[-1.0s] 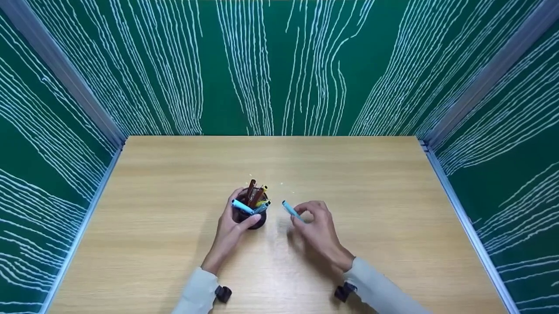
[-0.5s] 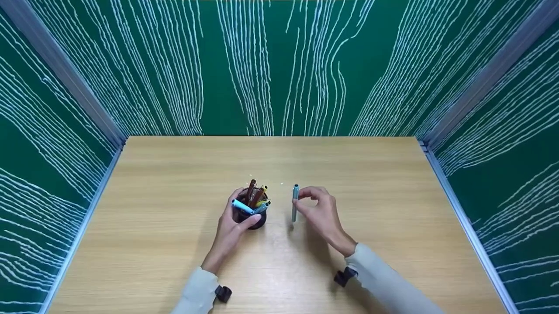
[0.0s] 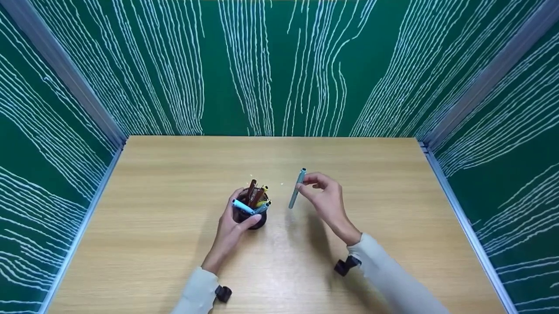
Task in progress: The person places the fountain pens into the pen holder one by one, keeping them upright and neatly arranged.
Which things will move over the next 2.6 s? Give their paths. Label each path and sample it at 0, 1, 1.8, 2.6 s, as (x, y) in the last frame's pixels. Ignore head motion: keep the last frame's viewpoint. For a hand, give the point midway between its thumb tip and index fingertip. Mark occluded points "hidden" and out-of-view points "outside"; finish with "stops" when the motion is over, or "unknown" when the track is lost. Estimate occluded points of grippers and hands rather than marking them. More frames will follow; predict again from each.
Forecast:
light blue fountain pen: (297, 188) (280, 182) (265, 193) (259, 202)
right hand: (309, 181) (296, 176) (278, 189) (273, 193)

